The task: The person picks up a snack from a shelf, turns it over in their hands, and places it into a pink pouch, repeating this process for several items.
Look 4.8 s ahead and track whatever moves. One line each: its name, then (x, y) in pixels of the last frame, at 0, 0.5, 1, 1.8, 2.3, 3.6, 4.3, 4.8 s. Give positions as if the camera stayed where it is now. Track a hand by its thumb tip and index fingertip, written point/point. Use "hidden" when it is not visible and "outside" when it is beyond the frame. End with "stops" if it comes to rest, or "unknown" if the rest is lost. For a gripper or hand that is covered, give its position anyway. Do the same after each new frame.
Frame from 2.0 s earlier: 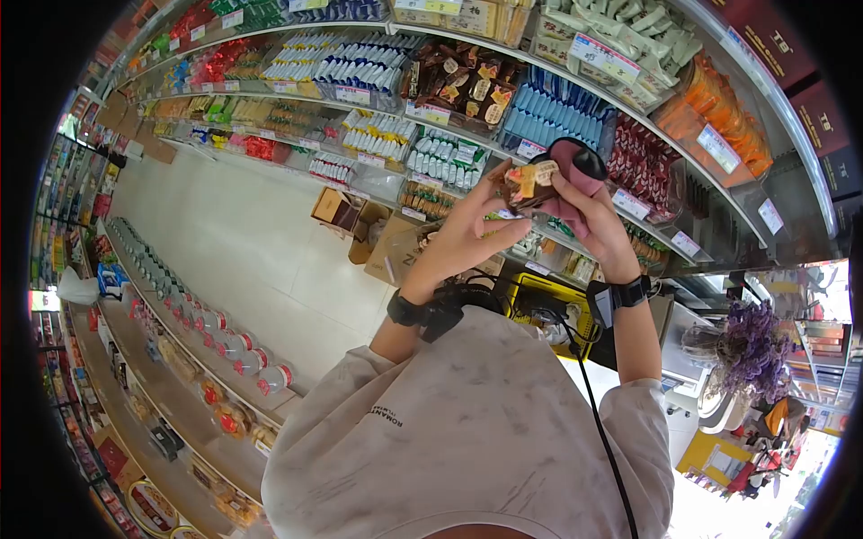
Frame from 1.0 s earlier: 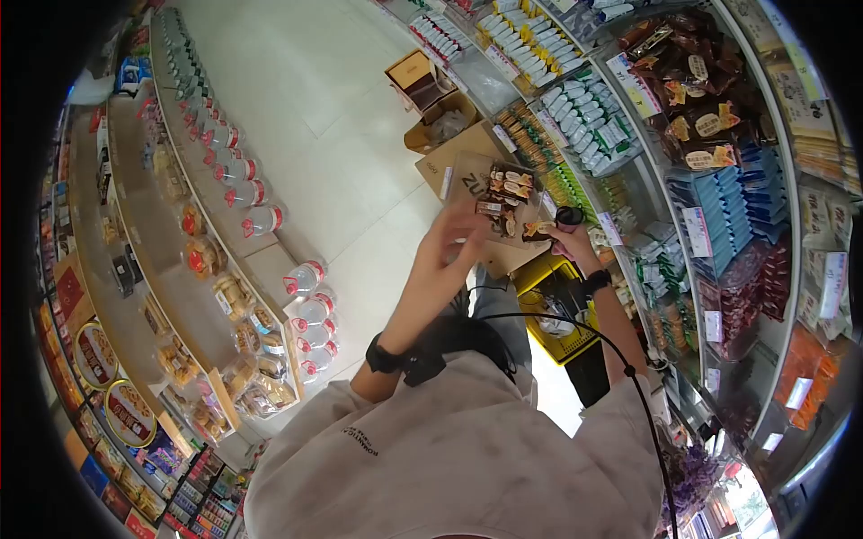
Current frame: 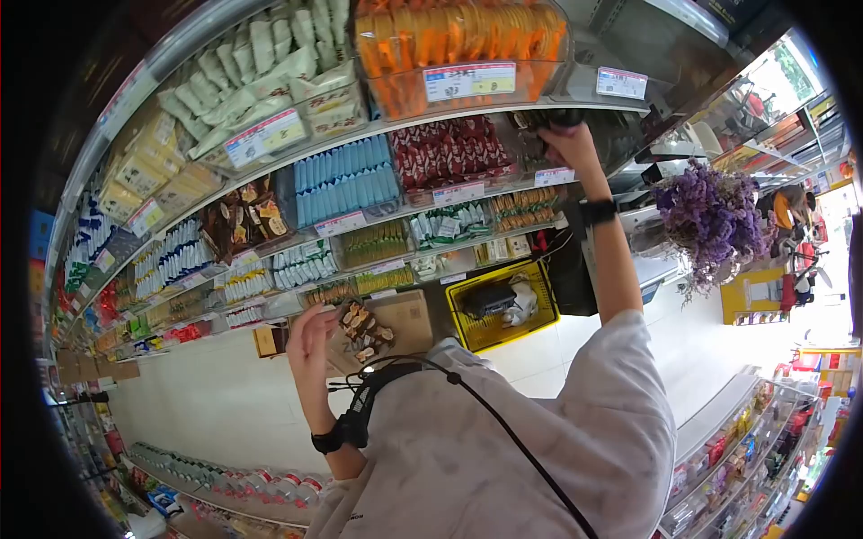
pink and black cloth: (561, 119) hidden hidden hidden (546, 157) (307, 322) (310, 303) (297, 322)
brown snack packet: hidden hidden hidden hidden (509, 167) (296, 347) (282, 329) (261, 325)
left hand: (318, 321)/(321, 307) (318, 317)/(318, 305) (318, 318)/(317, 308) (320, 322)/(320, 311) (325, 323)/(328, 307) (284, 342)/(269, 323) (262, 338)/(253, 315) (279, 349)/(255, 321)
right hand: (539, 131)/(545, 132) (511, 113)/(511, 104) (511, 116)/(514, 104) (509, 121)/(513, 110) (529, 168)/(529, 151) (298, 349)/(296, 324) (313, 345)/(307, 311) (291, 342)/(295, 342)

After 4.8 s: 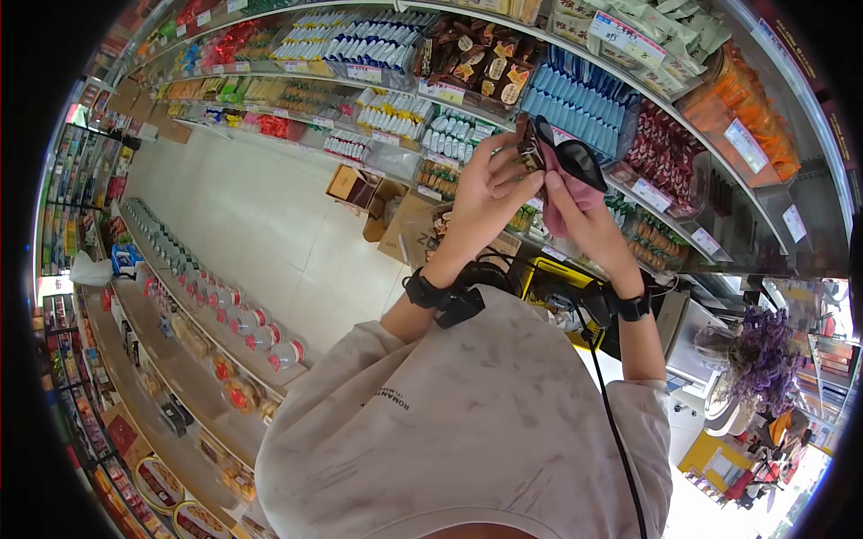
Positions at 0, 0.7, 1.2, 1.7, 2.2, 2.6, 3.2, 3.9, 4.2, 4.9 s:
pink and black cloth: (570, 172) (599, 166) (556, 145) (465, 190) (478, 230) (592, 212) (714, 192) (714, 200) (713, 204) (618, 197)
brown snack packet: (530, 146) (510, 163) (526, 204) (447, 201) (469, 240) hidden hidden hidden hidden hidden
left hand: (540, 177)/(521, 137) (506, 155)/(506, 146) (530, 207)/(515, 184) (398, 206)/(390, 195) (383, 231)/(378, 217) (453, 190)/(450, 168) (533, 176)/(528, 161) (532, 179)/(524, 165) (536, 180)/(533, 166) (583, 222)/(578, 184)
right hand: (551, 182)/(536, 186) (594, 163)/(582, 162) (530, 157)/(530, 154) (450, 197)/(449, 194) (469, 235)/(480, 235) (585, 219)/(582, 220) (714, 186)/(719, 189) (694, 179)/(699, 172) (714, 190)/(717, 186) (608, 212)/(599, 192)

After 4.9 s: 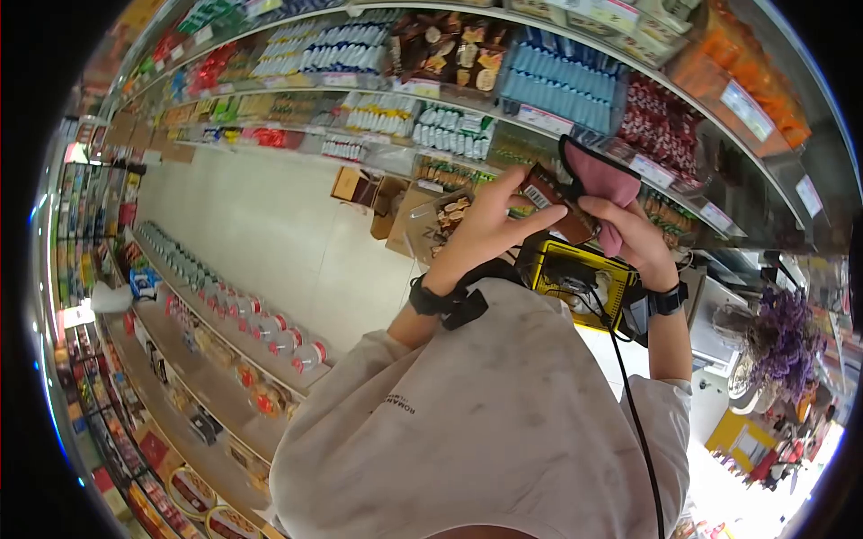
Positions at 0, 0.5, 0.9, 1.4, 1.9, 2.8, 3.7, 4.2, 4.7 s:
pink and black cloth: (603, 182) (481, 180) (549, 136) (568, 148) (586, 147) (457, 177) (456, 202) (494, 209) (724, 195)
brown snack packet: (556, 205) (447, 167) (481, 159) (493, 158) (500, 160) (414, 179) (447, 218) hidden hidden
left hand: (560, 216)/(552, 174) (481, 162)/(462, 156) (468, 150)/(462, 136) (485, 146)/(480, 136) (496, 168)/(486, 145) (418, 195)/(403, 158) (313, 264)/(301, 251) (352, 244)/(342, 221) (488, 185)/(479, 154)
right hand: (591, 200)/(583, 177) (507, 179)/(493, 121) (545, 137)/(530, 129) (546, 164)/(537, 157) (564, 158)/(563, 144) (430, 201)/(428, 169) (446, 212)/(452, 211) (487, 212)/(492, 210) (708, 201)/(712, 198)

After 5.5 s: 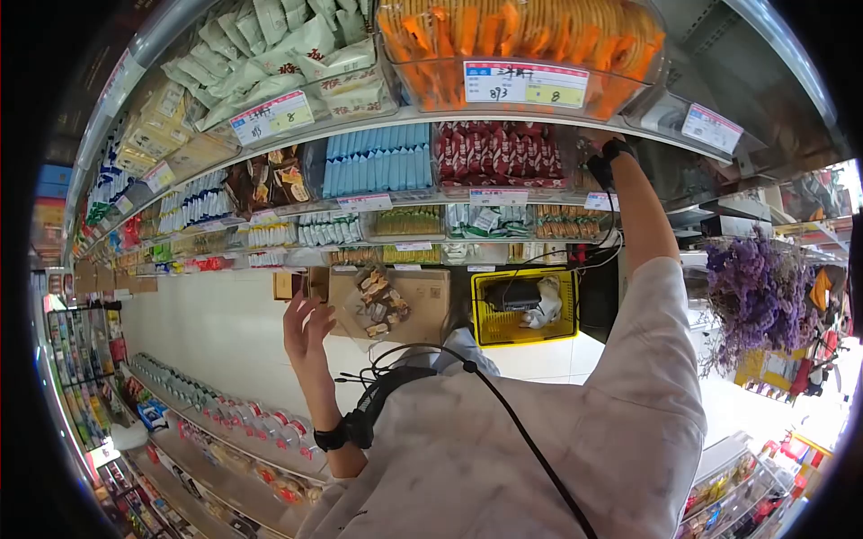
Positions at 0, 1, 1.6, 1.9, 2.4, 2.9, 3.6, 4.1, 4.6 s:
pink and black cloth: hidden (612, 150) (323, 293) (273, 289) (255, 280) (267, 283) (263, 307) (263, 330) (268, 331)
brown snack packet: hidden (587, 156) (300, 305) (249, 324) (275, 324) (254, 307) (255, 321) (234, 348) (245, 344)
left hand: (315, 315)/(303, 294) (313, 321)/(314, 299) (303, 329)/(300, 296) (253, 336)/(245, 305) (274, 338)/(265, 307) (255, 328)/(241, 311) (261, 343)/(258, 317) (225, 362)/(215, 339) (234, 353)/(235, 336)
right hand: (574, 124)/(581, 119) (598, 155)/(602, 145) (316, 317)/(317, 289) (252, 286)/(258, 257) (251, 290)/(261, 276) (255, 287)/(256, 262) (259, 319)/(264, 309) (262, 352)/(266, 329) (265, 347)/(276, 343)

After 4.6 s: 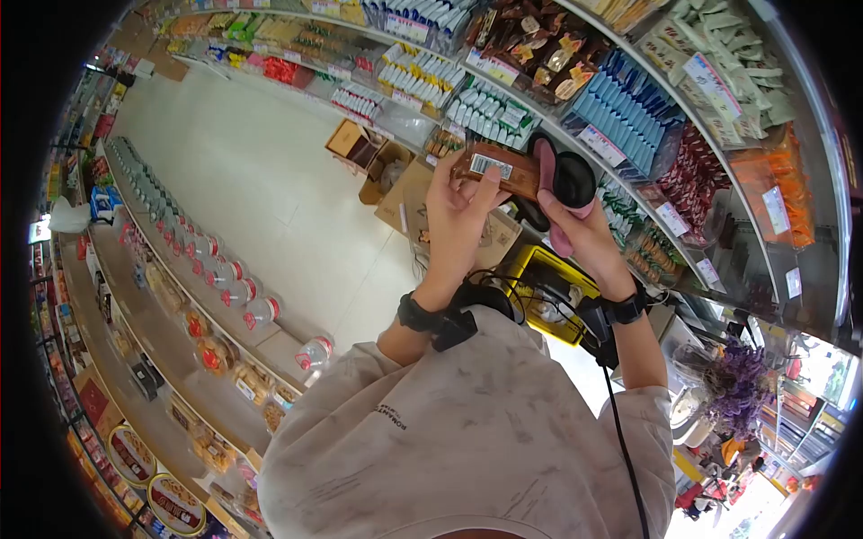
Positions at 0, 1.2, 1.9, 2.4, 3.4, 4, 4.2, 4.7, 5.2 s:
pink and black cloth: (564, 186) (479, 193) (616, 220) (725, 270) hidden hidden hidden (744, 256) (689, 229)
brown snack packet: (500, 171) (458, 204) hidden hidden hidden hidden hidden hidden hidden
brown snack packet: hidden hidden hidden hidden hidden hidden hidden (727, 251) (651, 224)
left hand: (495, 171)/(479, 151) (262, 355)/(263, 319) (632, 516)/(675, 504) (727, 478)/(749, 470) (754, 327)/(779, 283) (743, 284)/(747, 237) (738, 278)/(740, 240) (692, 287)/(696, 268) (661, 261)/(659, 211)
right hand: (544, 197)/(545, 201) (473, 202)/(480, 199) (612, 230)/(613, 218) (722, 270)/(720, 263) (713, 208)/(714, 211) (713, 211)/(716, 209) (713, 217)/(716, 213) (737, 250)/(738, 248) (678, 236)/(680, 213)

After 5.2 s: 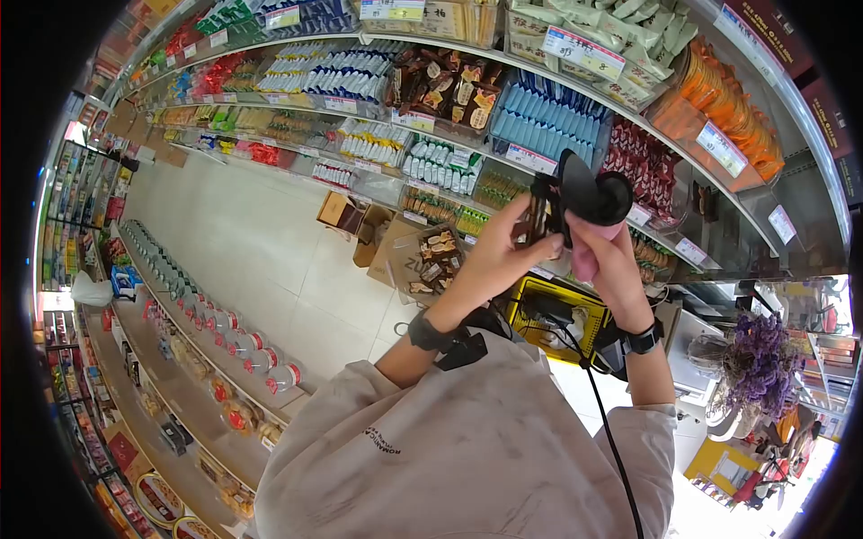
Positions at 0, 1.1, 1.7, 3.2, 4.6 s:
pink and black cloth: (592, 206) (564, 176) (537, 170) (479, 209) (519, 223)
brown snack packet: (543, 216) (518, 183) (515, 189) (433, 218) hidden
left hand: (561, 249)/(552, 200) (519, 206)/(499, 155) (515, 223)/(512, 176) (417, 189)/(422, 170) (391, 210)/(385, 188)
right hand: (576, 217)/(581, 194) (553, 178)/(549, 155) (534, 173)/(517, 169) (455, 220)/(460, 195) (511, 223)/(516, 231)

